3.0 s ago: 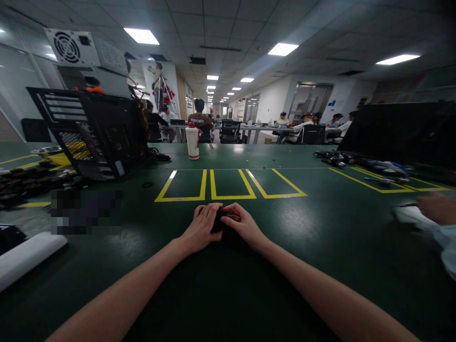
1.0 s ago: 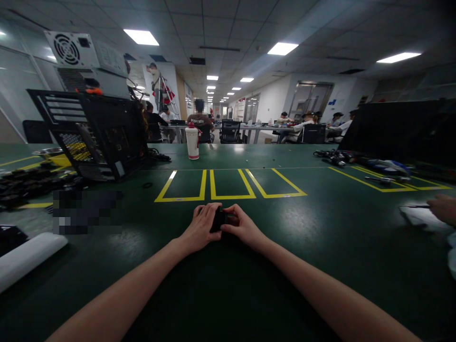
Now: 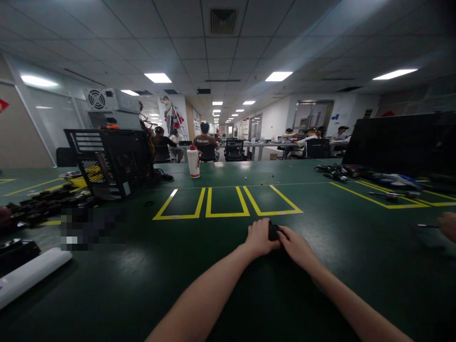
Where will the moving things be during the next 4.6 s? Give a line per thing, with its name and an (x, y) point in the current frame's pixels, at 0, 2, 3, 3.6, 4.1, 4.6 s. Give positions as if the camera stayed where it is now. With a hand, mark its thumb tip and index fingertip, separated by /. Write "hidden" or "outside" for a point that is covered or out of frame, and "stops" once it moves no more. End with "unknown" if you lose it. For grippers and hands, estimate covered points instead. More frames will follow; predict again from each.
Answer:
small black device resembling a computer mouse: (273, 231) (57, 282) (204, 235) stops
left hand: (281, 244)/(271, 223) (82, 278)/(91, 258) (207, 249)/(212, 222) (208, 244)/(211, 221) stops
right hand: (278, 232)/(272, 229) (254, 296)/(247, 281) (209, 238)/(207, 225) (208, 230)/(208, 223) (207, 231)/(208, 225) (206, 234)/(207, 227)

